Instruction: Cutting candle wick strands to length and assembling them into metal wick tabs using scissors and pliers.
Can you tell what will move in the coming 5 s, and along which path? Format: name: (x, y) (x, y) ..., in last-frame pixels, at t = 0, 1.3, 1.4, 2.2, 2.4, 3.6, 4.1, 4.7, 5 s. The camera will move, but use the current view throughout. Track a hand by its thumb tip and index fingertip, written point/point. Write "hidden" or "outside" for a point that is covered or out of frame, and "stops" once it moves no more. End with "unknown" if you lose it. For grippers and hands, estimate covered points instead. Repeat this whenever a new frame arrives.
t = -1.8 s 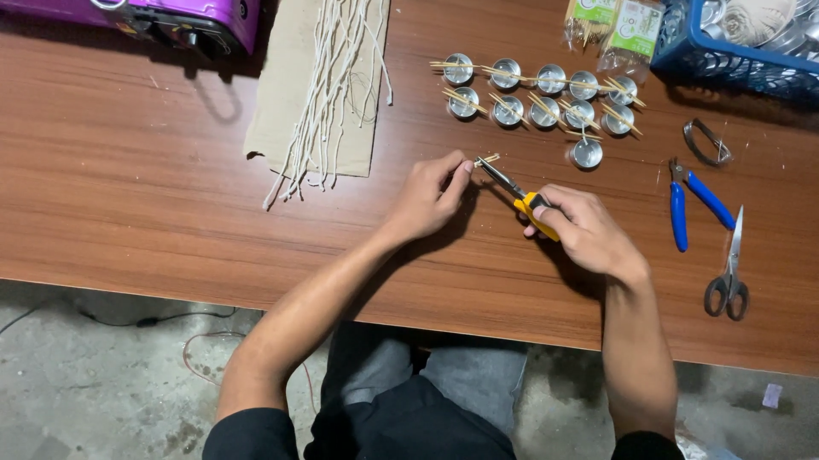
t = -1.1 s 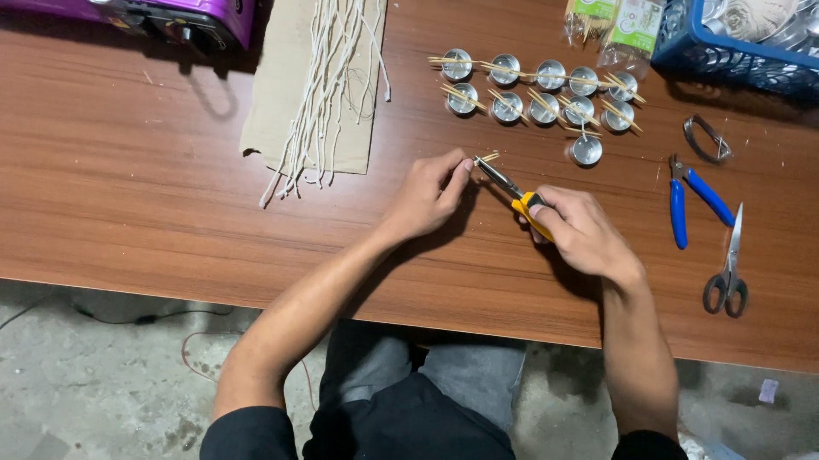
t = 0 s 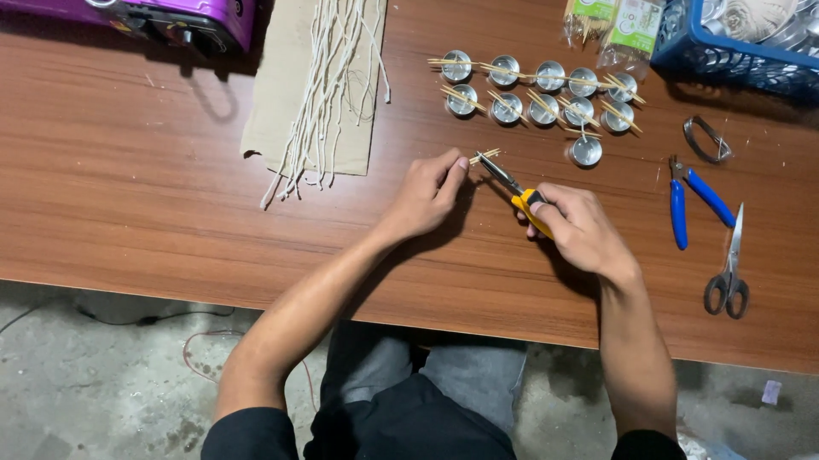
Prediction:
yellow and black needle-nose pliers: (525, 199) (521, 200) (523, 200) (562, 208) (577, 214) (653, 238) (673, 242) stops
right hand: (528, 206)/(529, 232) (534, 206)/(532, 226) (536, 206)/(534, 228) (566, 202)/(575, 217) (593, 204)/(598, 221) (636, 230)/(665, 226) (627, 209)/(660, 207) (575, 141)/(583, 128) (570, 135)/(576, 126)

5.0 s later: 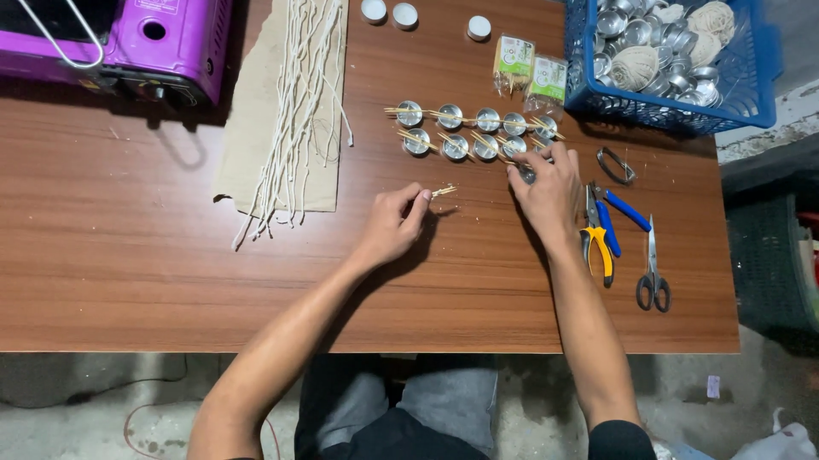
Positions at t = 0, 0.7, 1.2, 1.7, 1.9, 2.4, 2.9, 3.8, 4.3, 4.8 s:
aluminium tealight cup: (525, 174) (525, 174) (525, 174) (525, 174) (515, 183) (515, 184) (542, 185) (549, 175) stops
toothpick holder with wick: (517, 161) (537, 179) (526, 182) (523, 183) (520, 182) (520, 185) (546, 186) (554, 177) stops
right hand: (512, 170)/(517, 163) (532, 178)/(535, 175) (520, 178)/(524, 174) (517, 180)/(522, 173) (511, 181)/(521, 173) (502, 199)/(523, 166) (531, 195)/(561, 181) (539, 184)/(571, 174) (545, 177)/(573, 170) (573, 160)/(575, 161)

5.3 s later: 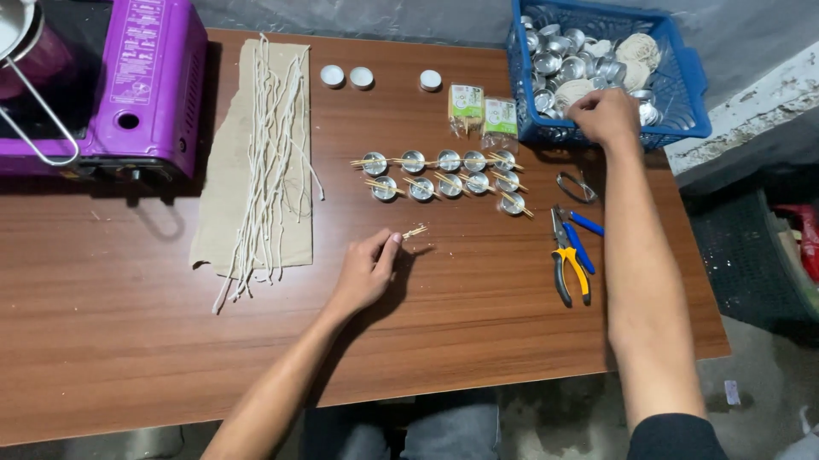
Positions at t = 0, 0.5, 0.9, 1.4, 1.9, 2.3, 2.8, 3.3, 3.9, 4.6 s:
toothpick holder with wick: (411, 233) (405, 233) (403, 235) (401, 234) (401, 234) (403, 235) (402, 235) (404, 235) (404, 235) (419, 250)
aluminium tealight cup: hidden hidden hidden (574, 111) (583, 99) (513, 204) (486, 210) stops
left hand: (397, 238)/(397, 260) (398, 235)/(395, 260) (397, 237)/(391, 259) (397, 237)/(393, 260) (396, 235)/(392, 258) (398, 238)/(397, 256) (397, 236)/(398, 256) (399, 236)/(398, 256) (397, 236)/(398, 257) (409, 248)/(406, 269)
right hand: (573, 111)/(574, 112) (558, 112)/(569, 118) (579, 115)/(582, 109) (561, 101)/(575, 105) (586, 103)/(590, 88) (521, 199)/(518, 191) (490, 202)/(486, 193) (481, 222)/(482, 214) (476, 217)/(478, 210) (435, 248)/(430, 242)

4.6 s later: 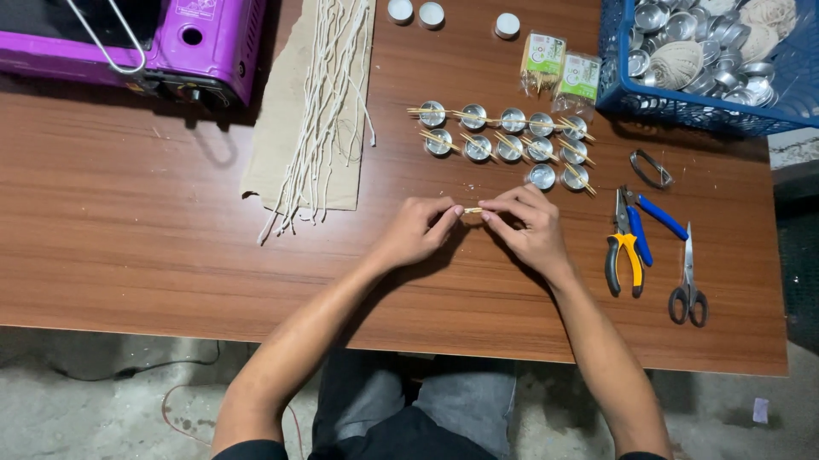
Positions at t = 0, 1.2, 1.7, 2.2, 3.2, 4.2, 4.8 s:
toothpick holder with wick: (472, 211) (540, 171) stops
black-handled scissors: (688, 280) (688, 280) (688, 280) (688, 280) (688, 280) (686, 291) (743, 294)
right hand: (485, 212)/(481, 205) (558, 188)/(561, 179) (556, 190)/(561, 178) (554, 190)/(561, 177) (632, 226)/(637, 225) (683, 311)/(694, 302) (729, 311)/(753, 304)

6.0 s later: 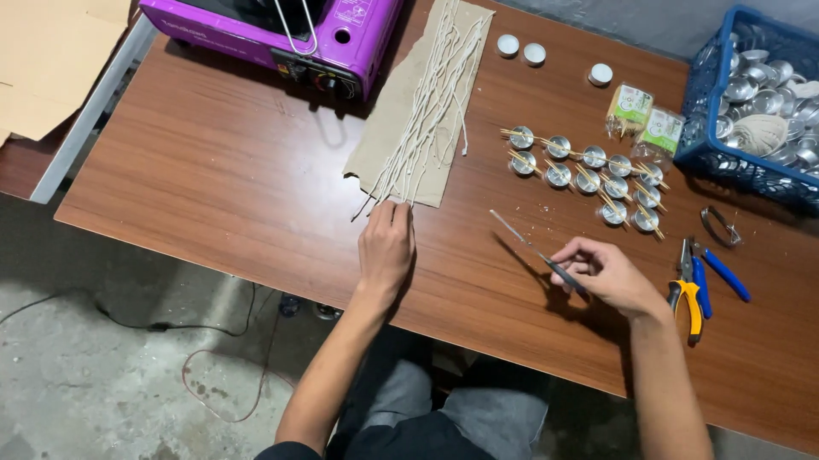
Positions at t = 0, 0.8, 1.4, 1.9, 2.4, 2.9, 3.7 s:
black-handled scissors: (543, 257) (462, 212) (460, 210) (463, 212) (462, 213) (463, 213) (667, 270)
right hand: (554, 285)/(554, 263) (482, 233)/(482, 224) (481, 230)/(482, 221) (481, 231)/(483, 226) (483, 232)/(487, 231) (480, 232)/(486, 233) (659, 290)/(672, 281)

